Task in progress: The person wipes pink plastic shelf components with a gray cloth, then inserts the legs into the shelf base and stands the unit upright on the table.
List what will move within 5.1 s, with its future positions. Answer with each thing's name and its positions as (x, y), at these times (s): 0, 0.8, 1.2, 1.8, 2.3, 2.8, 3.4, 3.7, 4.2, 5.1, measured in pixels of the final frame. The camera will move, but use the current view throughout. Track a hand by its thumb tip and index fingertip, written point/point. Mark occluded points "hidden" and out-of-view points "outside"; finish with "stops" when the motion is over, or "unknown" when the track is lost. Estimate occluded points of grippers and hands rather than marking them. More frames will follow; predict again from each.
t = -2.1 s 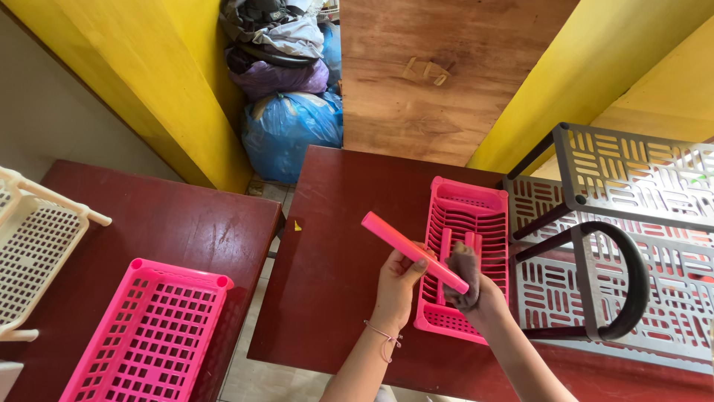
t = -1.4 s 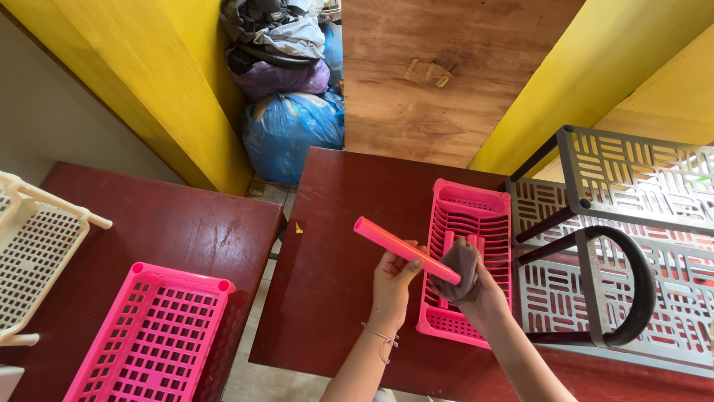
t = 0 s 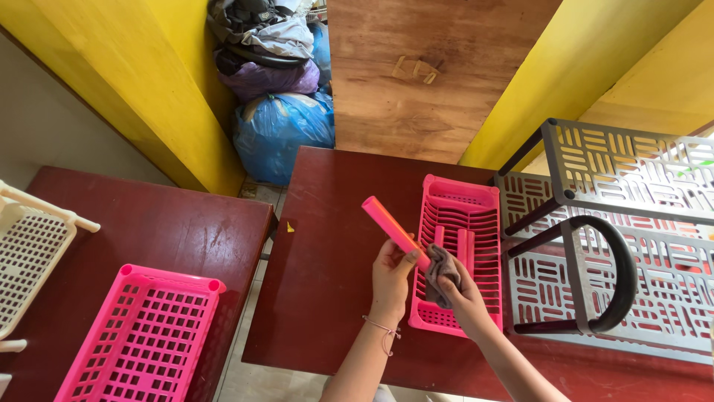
gray cloth: (442, 275) (432, 288) (460, 263) (454, 255) (467, 240) (435, 268) (431, 284) (446, 250) (432, 264) (458, 232)
pink plastic tube leg: (404, 240) (413, 239) (411, 247) (438, 251) (446, 283) (419, 249) (417, 249) (438, 275) (423, 258) (442, 259)
left hand: (417, 250)/(412, 236) (418, 253)/(419, 240) (419, 258)/(419, 241) (437, 277)/(432, 241) (451, 295)/(445, 259) (418, 271)/(416, 242) (420, 260)/(412, 245) (436, 279)/(435, 267) (414, 266)/(417, 243) (439, 268)/(440, 242)
right hand: (445, 275)/(441, 252) (427, 285)/(426, 270) (481, 253)/(466, 245) (475, 247)/(447, 235) (484, 229)/(461, 226) (439, 268)/(432, 254) (430, 284)/(432, 262) (448, 250)/(439, 251) (435, 266)/(429, 252) (455, 230)/(454, 221)

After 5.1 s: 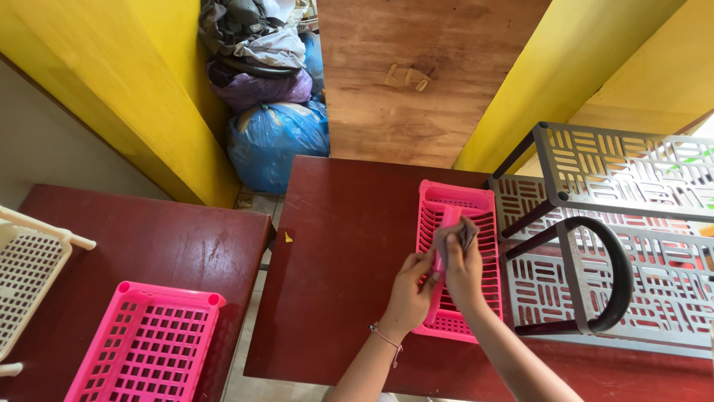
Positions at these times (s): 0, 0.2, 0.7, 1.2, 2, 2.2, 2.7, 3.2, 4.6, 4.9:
gray cloth: (455, 238) (465, 223) (462, 238) (442, 241) (433, 248) (429, 246) (424, 245) (435, 252) (436, 256) (425, 251)
pink plastic tube leg: (441, 266) (444, 273) (435, 268) (413, 276) (401, 283) (399, 285) (397, 284) (403, 286) (405, 282) (400, 273)
left hand: (438, 275)/(439, 250) (445, 282)/(443, 255) (433, 277)/(433, 247) (413, 281)/(416, 258) (400, 288)/(405, 263) (399, 291)/(402, 267) (396, 289)/(399, 265) (408, 294)/(409, 270) (402, 289)/(405, 274) (399, 285)/(399, 262)
right hand: (453, 236)/(451, 227) (482, 218)/(465, 215) (473, 226)/(458, 223) (453, 236)/(436, 232) (444, 231)/(428, 230) (432, 235)/(421, 235) (429, 239)/(421, 235) (445, 243)/(427, 241) (447, 247)/(426, 246) (419, 247)/(421, 240)

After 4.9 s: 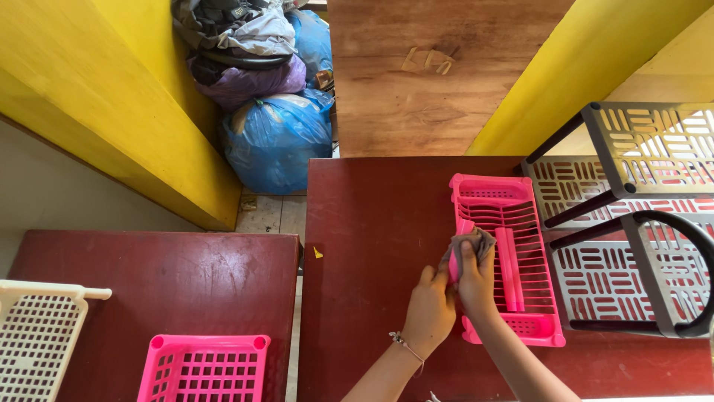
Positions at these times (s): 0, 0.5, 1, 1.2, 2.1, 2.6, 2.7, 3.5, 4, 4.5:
gray cloth: (473, 247) (456, 246) (470, 243) (454, 245) (443, 258) (446, 265) (466, 252) (459, 258) (489, 237) (511, 230)
pink plastic tube leg: (453, 274) (445, 255) (447, 269) (439, 265) (434, 251) (432, 273) (422, 259) (427, 264) (438, 263) (455, 253)
left hand: (454, 286)/(449, 262) (443, 273)/(439, 246) (450, 273)/(444, 244) (440, 272)/(432, 242) (435, 268)/(434, 243) (422, 254)/(429, 254) (414, 248)/(420, 242) (422, 262)/(427, 251) (438, 275)/(435, 260) (433, 271)/(433, 261)
right hand: (467, 243)/(466, 235) (455, 249)/(456, 233) (472, 235)/(464, 231) (454, 249)/(449, 232) (441, 269)/(443, 235) (449, 266)/(442, 249) (469, 244)/(457, 242) (468, 254)/(459, 245) (482, 231)/(481, 223) (525, 226)/(510, 215)

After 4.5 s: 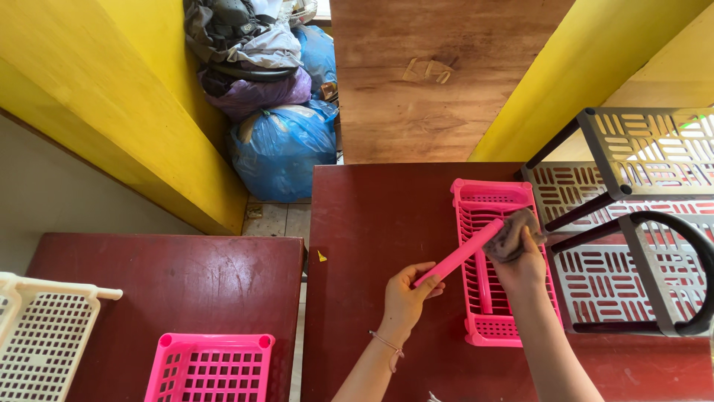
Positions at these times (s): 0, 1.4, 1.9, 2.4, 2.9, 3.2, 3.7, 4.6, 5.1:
gray cloth: (513, 234) (504, 243) (530, 243) (542, 245) (521, 269) (499, 275) (417, 294) (301, 401) (334, 371)
pink plastic tube leg: (457, 257) (476, 279) (497, 275) (530, 288) (520, 269) (506, 280) (362, 317) outside outside
left hand: (435, 275)/(435, 264) (467, 305)/(460, 293) (468, 294)/(479, 301) (535, 323)/(506, 295) (523, 307)/(519, 308) (519, 324)/(510, 319) (378, 354)/(366, 348) outside outside
right hand: (527, 231)/(512, 219) (505, 227)/(498, 226) (539, 221)/(527, 218) (551, 228)/(538, 226) (550, 253)/(512, 252) (521, 253)/(499, 249) (414, 278)/(404, 281) (285, 401)/(278, 379) (322, 367)/(319, 336)

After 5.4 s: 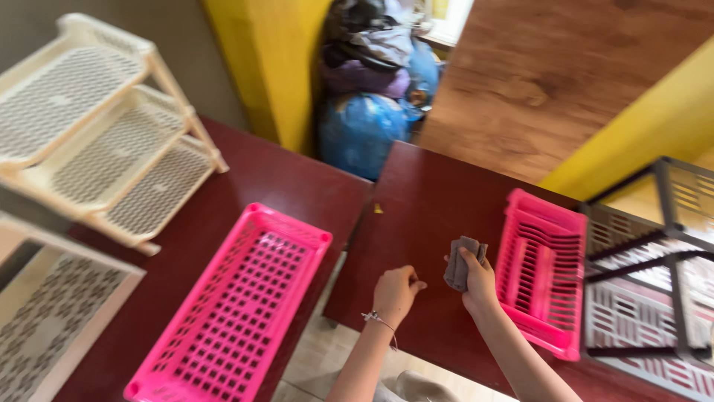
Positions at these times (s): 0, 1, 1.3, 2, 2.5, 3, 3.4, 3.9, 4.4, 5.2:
gray cloth: (463, 262) (525, 294) (512, 286) (548, 267) (566, 250) (589, 241) (591, 236) (587, 234) (590, 232) (581, 231)
pink plastic tube leg: (517, 271) (517, 271) (517, 271) (522, 238) (556, 229) (565, 230) (567, 257) (564, 248) (561, 257) (568, 238)
left hand: (424, 283)/(414, 283) (509, 315)/(511, 303) (510, 312)/(510, 304) (535, 261)/(529, 242) (555, 264)/(555, 232) (559, 264)/(559, 231) (555, 284)/(561, 253) (550, 276)/(555, 245) (558, 275)/(558, 255) (555, 267)/(553, 243)
right hand: (464, 250)/(462, 245) (521, 295)/(535, 285) (498, 296)/(528, 274) (536, 276)/(540, 256) (564, 247)/(555, 238) (618, 233)/(584, 222) (608, 227)/(589, 224) (597, 222)/(581, 222) (599, 221)/(583, 221) (588, 221)/(575, 222)

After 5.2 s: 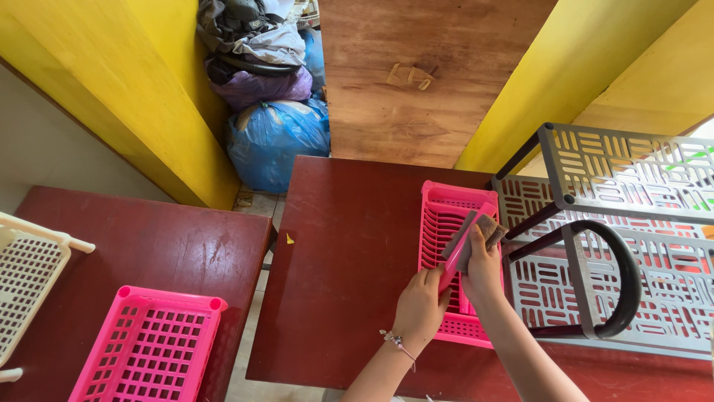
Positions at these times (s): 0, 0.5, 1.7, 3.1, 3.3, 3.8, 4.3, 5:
gray cloth: (473, 239) (465, 247) (439, 248) (468, 248) (448, 256) (445, 255) (453, 254) (487, 247)
pink plastic tube leg: (463, 248) (463, 235) (431, 262) (437, 260) (442, 259) (447, 255) (447, 252) (446, 260)
left hand: (451, 290)/(444, 265) (450, 283)/(447, 253) (435, 262)/(439, 253) (411, 267)/(418, 263) (419, 271)/(421, 258) (419, 273)/(415, 263) (423, 279)/(418, 270) (420, 281)/(417, 272)
right hand: (476, 228)/(466, 229) (465, 239)/(456, 237) (443, 265)/(459, 233) (452, 269)/(455, 252) (435, 280)/(433, 266) (430, 283)/(429, 270) (438, 283)/(435, 272) (475, 266)/(471, 250)

